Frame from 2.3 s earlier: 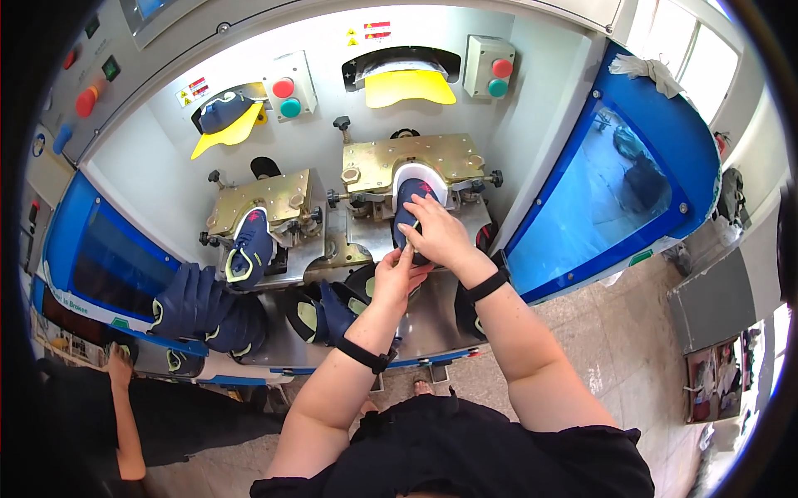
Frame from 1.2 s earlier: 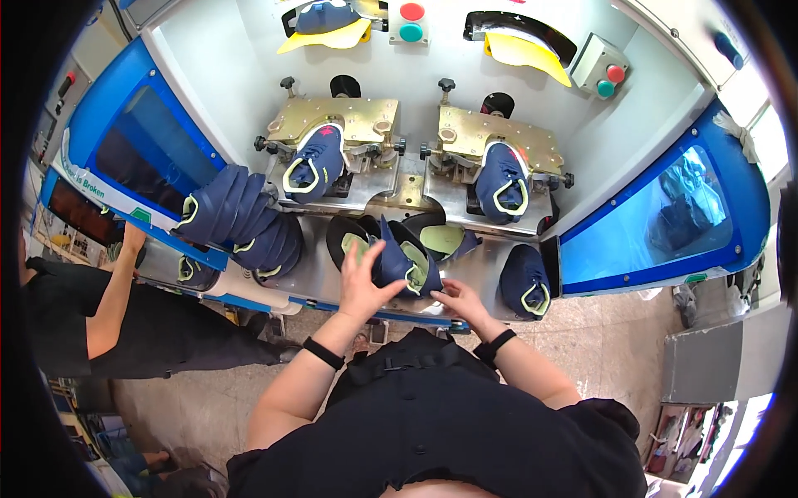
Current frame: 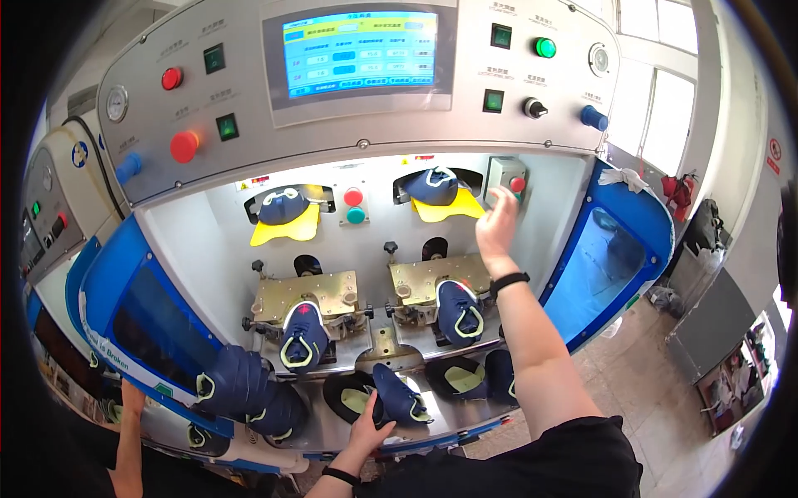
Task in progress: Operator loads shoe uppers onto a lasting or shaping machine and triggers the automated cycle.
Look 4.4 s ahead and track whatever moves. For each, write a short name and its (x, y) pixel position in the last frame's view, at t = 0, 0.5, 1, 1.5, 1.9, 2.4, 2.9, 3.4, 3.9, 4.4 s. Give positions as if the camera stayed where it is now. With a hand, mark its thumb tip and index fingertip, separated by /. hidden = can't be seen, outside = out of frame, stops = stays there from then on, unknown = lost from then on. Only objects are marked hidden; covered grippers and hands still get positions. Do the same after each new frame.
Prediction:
navy shoe upper with lime trim: (303, 336) (303, 336) (303, 336) (303, 336) (303, 336) (346, 410) (334, 404) (444, 402) (514, 374) (511, 375)
navy shoe upper with lime trim: (459, 377) (459, 377) (459, 377) (440, 388) stops
nested bunch of navy shoe uppers: (380, 395) (378, 400) (379, 399) (366, 405) (395, 401) (395, 392) stops
left hand: (394, 424)/(371, 391) (392, 426)/(372, 393) (395, 408)/(367, 405) (391, 414)/(373, 409) (407, 409)/(401, 408) (337, 429)/(320, 427) (345, 429)/(352, 423) (379, 421)/(397, 418) unknown
right hand: (487, 211)/(487, 191) (504, 265)/(498, 256) (473, 387)/(482, 371) (450, 404)/(471, 386) (438, 404)/(458, 391) (370, 416)/(373, 381) (361, 424)/(354, 408) (466, 440)/(471, 431) (526, 388)/(532, 379) (429, 382)/(431, 367)

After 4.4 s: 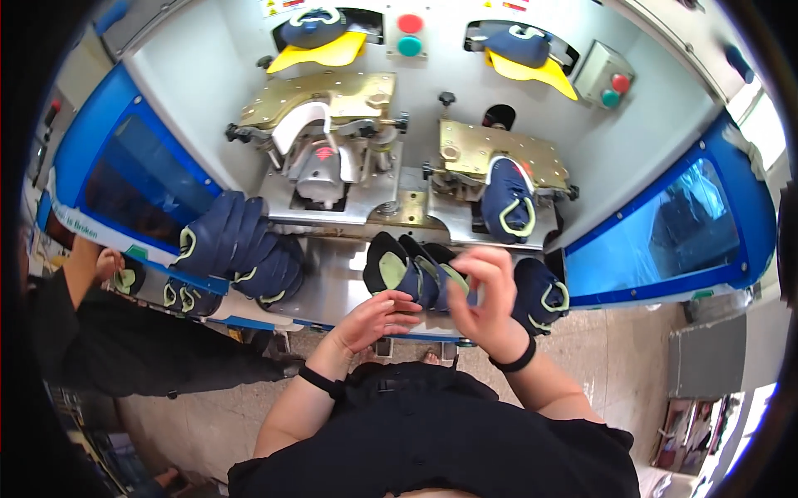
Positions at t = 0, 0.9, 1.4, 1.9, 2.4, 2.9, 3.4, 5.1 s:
navy shoe upper with lime trim: (314, 27) (291, 152) (307, 177) (309, 177) (307, 176) (310, 180) (317, 185) (315, 187)
left hand: (390, 301)/(408, 298) (304, 247)/(328, 245) (303, 214)/(321, 208) (302, 214)/(318, 209) (302, 216)/(316, 211) (300, 218)/(320, 214) (296, 217)/(320, 219) (263, 261)/(286, 252)
right hand: (450, 277)/(459, 259) (299, 209)/(297, 197) (293, 210)/(295, 178) (293, 209)/(299, 182) (289, 212)/(299, 180) (293, 216)/(302, 185) (377, 247)/(381, 229) (366, 71)/(373, 53)

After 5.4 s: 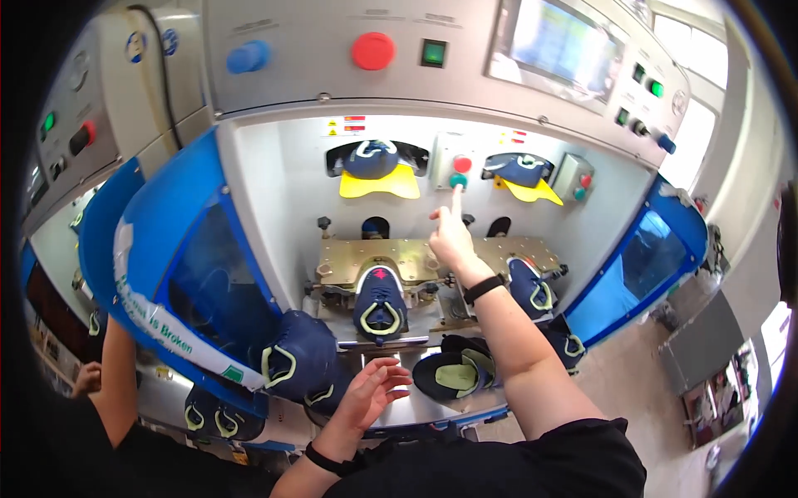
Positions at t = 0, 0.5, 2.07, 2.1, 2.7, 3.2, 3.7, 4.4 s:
navy shoe upper with lime trim: (531, 288) (531, 288) (558, 277) (566, 273) (567, 343) (588, 330) stops
navy shoe upper with lime trim: (520, 169) (520, 169) (520, 169) (520, 169) (520, 169) (520, 169) (514, 170) (530, 291)
left hand: (382, 370)/(396, 362) (428, 368)/(438, 373) (469, 355)/(478, 359) (466, 355)/(476, 360) (498, 347)/(503, 354) (496, 346)/(502, 350) (452, 361)/(462, 363) (522, 317)/(526, 321)
right hand: (440, 231)/(436, 220) (533, 321)/(530, 318) (562, 283)/(564, 284) (573, 279)/(573, 282) (573, 361)/(580, 352) (569, 238)/(576, 234) (508, 172)/(518, 170) (535, 324)/(546, 317)

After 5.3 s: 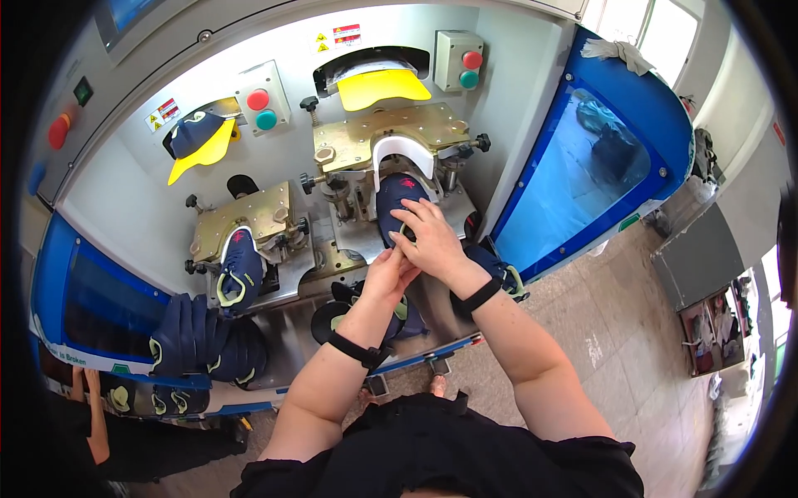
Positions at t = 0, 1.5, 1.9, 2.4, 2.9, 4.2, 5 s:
navy shoe upper with lime trim: hidden hidden hidden hidden hidden (320, 289) (372, 65)
left hand: (398, 239)/(405, 243) (417, 234)/(418, 252) (419, 233)/(422, 252) (412, 236)/(409, 248) (401, 241)/(411, 252) (307, 305)/(325, 285) (296, 311)/(317, 306)
right hand: (396, 237)/(396, 213) (410, 224)/(407, 214) (413, 227)/(409, 216) (405, 225)/(403, 216) (397, 236)/(394, 207) (378, 278)/(368, 276) (381, 79)/(387, 54)

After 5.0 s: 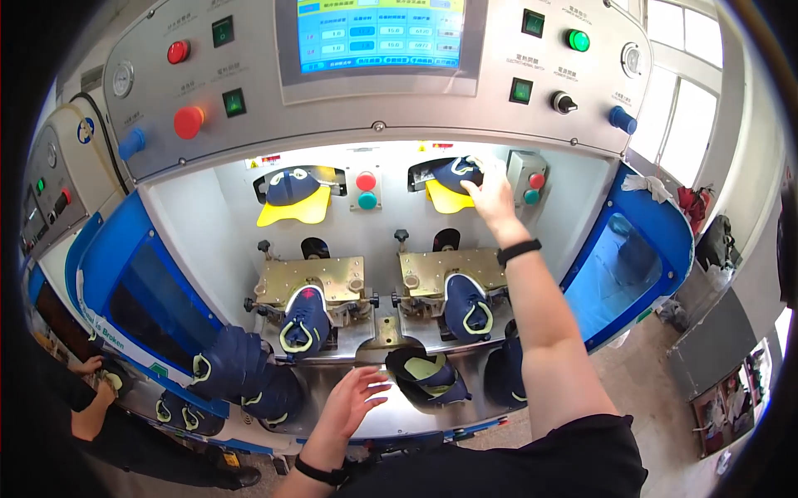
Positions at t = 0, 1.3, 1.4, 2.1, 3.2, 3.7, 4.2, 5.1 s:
navy shoe upper with lime trim: (304, 320) (304, 320) (304, 320) (306, 325) (365, 375) (532, 367) stops
navy shoe upper with lime trim: (292, 186) (292, 186) (292, 186) (292, 186) (292, 186) (292, 186) (292, 186) (308, 325)
left hand: (357, 372)/(376, 371) (321, 412)/(331, 412) (316, 408)/(326, 407) (301, 348)/(312, 343) (327, 409)/(341, 400) (327, 397)/(345, 401) (335, 398)/(348, 400) (291, 365)/(305, 358)
right hand: (463, 187)/(470, 165) (377, 383)/(366, 377) (357, 379)/(344, 369) (313, 376)/(310, 349) (386, 419)/(387, 406) (548, 381)/(563, 375) (420, 339)/(421, 336) (305, 377)/(304, 368)

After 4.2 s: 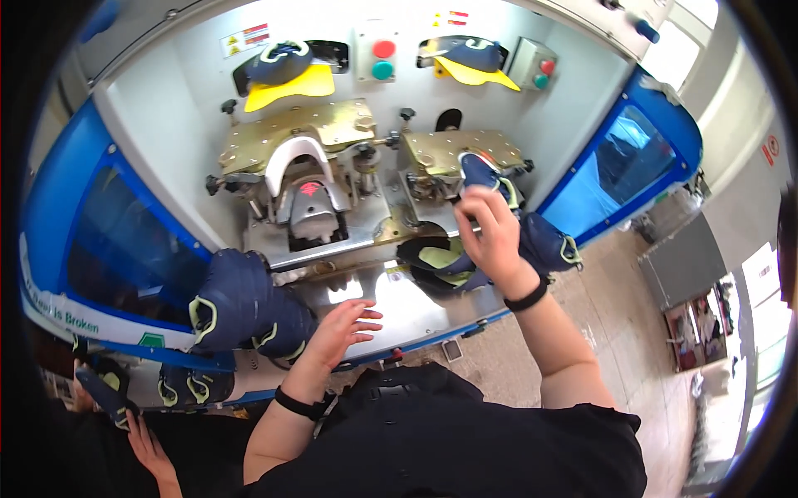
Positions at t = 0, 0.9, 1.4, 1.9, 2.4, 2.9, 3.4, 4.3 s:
navy shoe upper with lime trim: (279, 62) (315, 222) stops
navy shoe upper with lime trim: (443, 263) (443, 263) (443, 263) (443, 263) (443, 263) (443, 263) (433, 257) (323, 223)
left hand: (360, 305)/(372, 305) (304, 276)/(318, 264) (300, 250)/(311, 243) (299, 247)/(313, 239) (299, 250)/(312, 245) (296, 254)/(312, 252) (324, 271)/(343, 283) (300, 249)/(312, 227)
right hand: (460, 211)/(464, 207) (327, 285)/(326, 274) (299, 252)/(296, 221) (299, 248)/(296, 220) (299, 254)/(297, 221) (298, 263)/(298, 224) (448, 273)/(450, 261) (376, 297)/(366, 278)

